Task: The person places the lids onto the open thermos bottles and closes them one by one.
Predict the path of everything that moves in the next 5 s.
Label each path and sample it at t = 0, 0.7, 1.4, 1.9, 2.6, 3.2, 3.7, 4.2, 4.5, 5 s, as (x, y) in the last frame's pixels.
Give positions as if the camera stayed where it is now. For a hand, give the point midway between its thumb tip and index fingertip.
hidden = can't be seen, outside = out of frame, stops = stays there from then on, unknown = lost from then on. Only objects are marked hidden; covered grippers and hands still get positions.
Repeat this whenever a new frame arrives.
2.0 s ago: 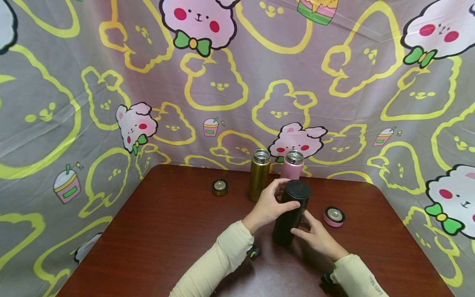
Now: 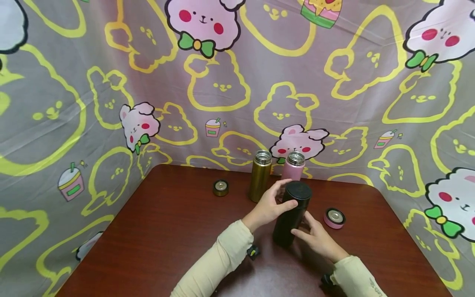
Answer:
black thermos bottle: (288, 224) (288, 223) (289, 221) (290, 220) (308, 205) (319, 189) (324, 184) (325, 181) stops
black thermos lid: (298, 193) (299, 192) (299, 192) (299, 192) (322, 176) (332, 161) (335, 158) stops
left hand: (295, 191) (296, 192) (297, 192) (288, 196) (262, 218) (250, 219) stops
right hand: (292, 220) (292, 220) (290, 218) (289, 217) (309, 199) (322, 183) (325, 181) (326, 178) (328, 178) (330, 185)

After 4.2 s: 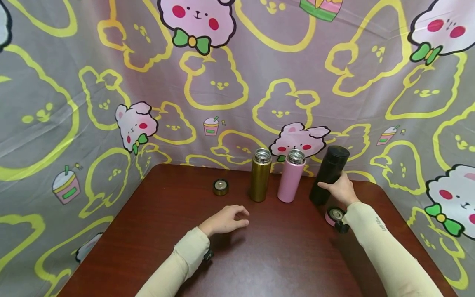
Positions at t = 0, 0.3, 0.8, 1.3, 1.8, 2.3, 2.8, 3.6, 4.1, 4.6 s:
gold thermos bottle: (260, 175) (260, 175) (260, 175) (260, 175) (260, 175) (260, 175) (260, 174) (260, 175) (262, 184) (271, 198)
gold thermos lid: (220, 187) (220, 187) (220, 187) (220, 187) (220, 187) (220, 187) (223, 184) (224, 187) (229, 195) (234, 204)
left hand: (249, 220) (250, 221) (249, 218) (239, 207) (236, 199) (227, 186) (226, 184) (226, 186) (231, 193) (238, 201)
right hand: (328, 176) (329, 177) (331, 184) (310, 200) (286, 197) (267, 175) (262, 169) (260, 172) (262, 180) (270, 195)

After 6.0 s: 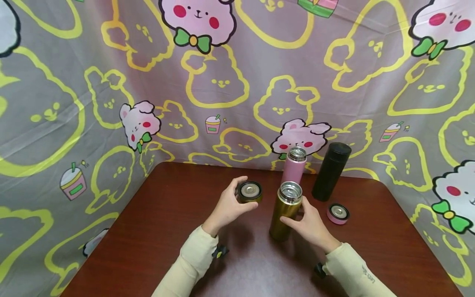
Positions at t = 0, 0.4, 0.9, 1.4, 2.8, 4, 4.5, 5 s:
gold thermos lid: (249, 192) (255, 191) (259, 187) (262, 184) (285, 183) (292, 185) stops
left hand: (253, 191) (259, 191) (262, 186) (268, 185) (288, 181) (296, 183) (294, 186) (293, 187)

